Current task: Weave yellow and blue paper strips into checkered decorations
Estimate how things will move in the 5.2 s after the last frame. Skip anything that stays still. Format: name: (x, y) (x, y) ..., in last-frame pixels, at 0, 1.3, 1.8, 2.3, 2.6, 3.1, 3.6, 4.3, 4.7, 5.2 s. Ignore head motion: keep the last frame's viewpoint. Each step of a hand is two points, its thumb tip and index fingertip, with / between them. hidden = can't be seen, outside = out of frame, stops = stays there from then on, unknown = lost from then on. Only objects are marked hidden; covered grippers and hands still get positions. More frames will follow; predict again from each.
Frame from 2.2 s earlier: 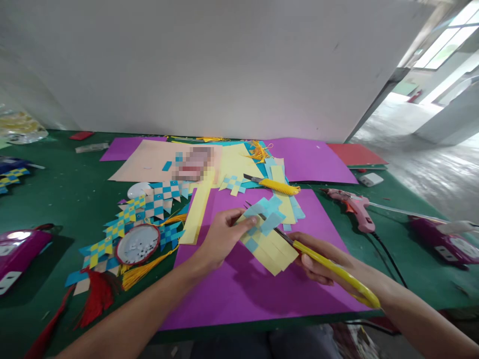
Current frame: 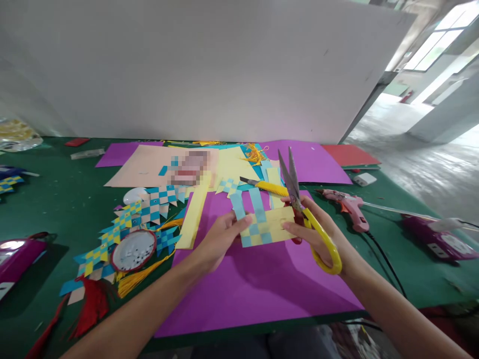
scissors with yellow and red handles: (304, 217) (328, 254) (324, 259) (320, 258) (320, 258) (318, 258) (320, 256) (311, 257) stops
yellow and blue woven paper piece: (260, 225) (259, 228) (258, 229) (259, 232) (258, 232) (260, 234) (259, 235) stops
left hand: (254, 215)/(257, 218) (256, 222)/(254, 223) (258, 223)/(256, 225) (256, 224)/(250, 231) (256, 225)/(254, 225) (258, 226)/(256, 224) (259, 225)/(255, 228) (258, 225)/(249, 231) stops
right hand: (284, 223)/(285, 204) (311, 261)/(300, 243) (308, 270)/(308, 260) (306, 262)/(317, 273) (308, 261)/(316, 276) (299, 267)/(304, 268) (302, 260)/(293, 242) (292, 261)/(286, 247) (290, 260)/(289, 249) (289, 261)/(291, 251)

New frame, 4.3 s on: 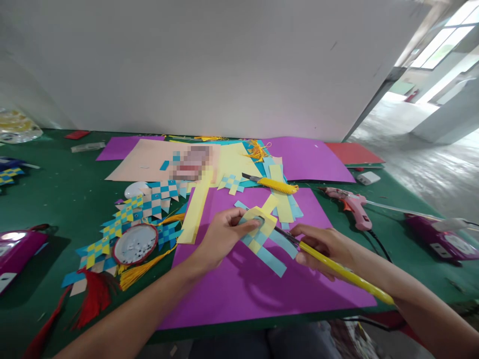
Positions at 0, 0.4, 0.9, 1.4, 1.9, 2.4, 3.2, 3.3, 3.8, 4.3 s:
scissors with yellow and red handles: (314, 253) (313, 254) (312, 253) (314, 232) (312, 195) (295, 205) (307, 201) stops
yellow and blue woven paper piece: (259, 232) (259, 233) (259, 233) (260, 233) (264, 264) (263, 257) (255, 218) (254, 218) (252, 210) (240, 196)
left hand: (261, 220)/(251, 227) (262, 220)/(252, 226) (261, 221)/(253, 226) (262, 222)/(259, 225) (275, 249)/(263, 256) (271, 241)/(260, 251) (257, 220)/(254, 220) (256, 218)/(252, 221) (256, 215)/(253, 218) (245, 204)/(242, 206)
right hand: (294, 257)/(289, 244) (293, 256)/(291, 246) (292, 257)/(294, 247) (300, 240)/(295, 225) (307, 196)/(305, 184) (296, 211)/(288, 198) (266, 214)/(268, 223) (267, 214)/(266, 223) (268, 212)/(270, 223) (282, 196)/(278, 199)

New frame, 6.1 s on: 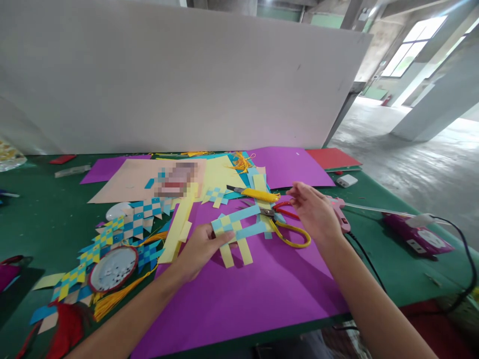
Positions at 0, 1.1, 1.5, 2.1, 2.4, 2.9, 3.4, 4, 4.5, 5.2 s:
scissors with yellow and red handles: (281, 219) (281, 219) (281, 219) (279, 218) (285, 220) (322, 242) (309, 257) (285, 248) stops
yellow and blue woven paper piece: (234, 229) (242, 212) (233, 220) (229, 218) (226, 217) (215, 213) (205, 209) (214, 216) stops
left hand: (237, 232)/(237, 232) (220, 211)/(236, 214) (238, 234)/(243, 234) (234, 227)/(235, 231) (235, 230)/(236, 233) (231, 225)/(233, 230) (221, 221)/(226, 224) (229, 227)/(232, 229) stops
right hand: (298, 185)/(296, 185) (268, 219)/(264, 220) (272, 212)/(262, 219) (286, 226)/(281, 211) (286, 227)/(285, 206) (322, 249)/(301, 234) (300, 270)/(285, 249) (275, 260)/(266, 238) (274, 259)/(265, 238) (274, 256)/(265, 240)

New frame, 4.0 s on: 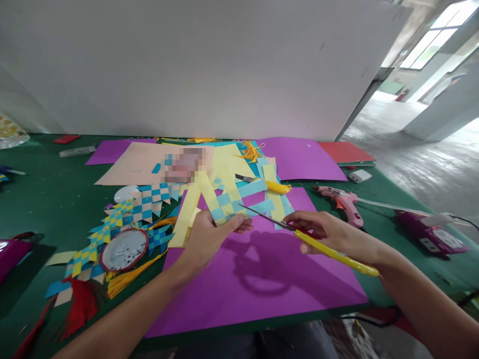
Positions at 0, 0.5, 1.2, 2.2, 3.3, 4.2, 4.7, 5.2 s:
scissors with yellow and red handles: (303, 237) (302, 237) (301, 237) (297, 237) (298, 208) (302, 194) (306, 189) (299, 200)
yellow and blue woven paper piece: (228, 201) (228, 202) (229, 202) (227, 202) (237, 210) (245, 213) (245, 204) (244, 205)
left hand: (245, 214)/(246, 216) (245, 214)/(246, 216) (246, 215)/(247, 216) (246, 212)/(247, 214) (255, 223)/(257, 226) (252, 217)/(263, 230) (228, 199)/(248, 218) (242, 211)/(240, 200)
right hand: (293, 249)/(280, 227) (291, 248)/(278, 227) (290, 245)/(278, 229) (287, 242)/(277, 228) (275, 215)/(280, 211) (276, 202)/(281, 185) (277, 206)/(280, 182) (280, 198)/(278, 192)

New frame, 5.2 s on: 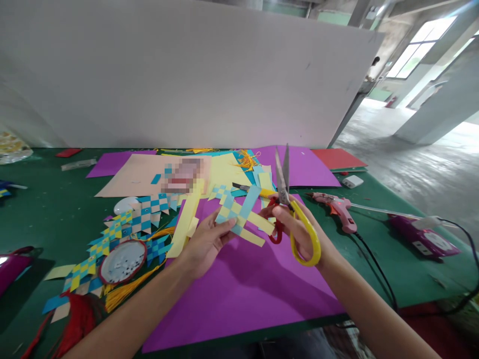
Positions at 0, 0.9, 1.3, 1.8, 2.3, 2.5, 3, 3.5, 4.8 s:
scissors with yellow and red handles: (289, 209) (312, 208) (330, 252) (300, 251) (297, 249) (297, 248) (294, 247) (293, 246) (279, 201)
yellow and blue woven paper piece: (239, 214) (232, 216) (226, 212) stops
left hand: (238, 220)/(236, 209) (244, 228)/(241, 227) (237, 222)/(234, 221) (239, 224)/(237, 223) (240, 225)/(238, 223) (241, 226)/(239, 224) (240, 225)/(238, 223) (241, 224)/(238, 222) (238, 220)/(237, 220)
right hand: (272, 207)/(272, 201) (295, 217)/(293, 207) (312, 261)/(301, 244) (281, 261)/(277, 243) (277, 254)/(275, 239) (278, 254)/(275, 240) (276, 253)/(278, 241) (276, 254)/(281, 244) (262, 205)/(263, 198)

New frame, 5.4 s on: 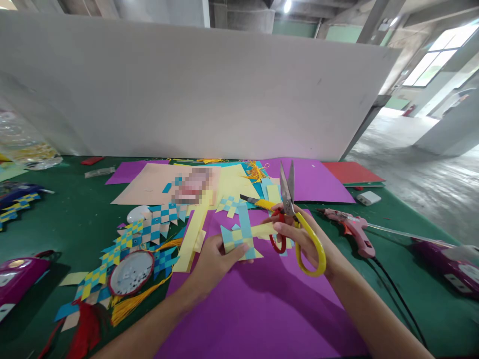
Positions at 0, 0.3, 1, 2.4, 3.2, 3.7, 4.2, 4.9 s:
scissors with yellow and red handles: (294, 220) (290, 224) (307, 218) (290, 253) (287, 252) (287, 252) (288, 252) (267, 234)
yellow and blue woven paper piece: (242, 239) (244, 251) (249, 256) (246, 254) (249, 256) (249, 257) (249, 257) (253, 278)
left hand: (252, 244)/(250, 250) (251, 245)/(250, 254) (252, 246)/(248, 249) (246, 243)/(246, 248) (248, 243)/(245, 254) (248, 244)/(247, 253) (248, 244)/(246, 253) (263, 264)/(258, 266)
right hand: (274, 223)/(275, 214) (268, 230)/(271, 216) (287, 223)/(289, 209) (274, 257)/(273, 249) (281, 248)/(272, 248) (281, 247)/(273, 248) (276, 248)/(276, 253) (252, 252)/(255, 236)

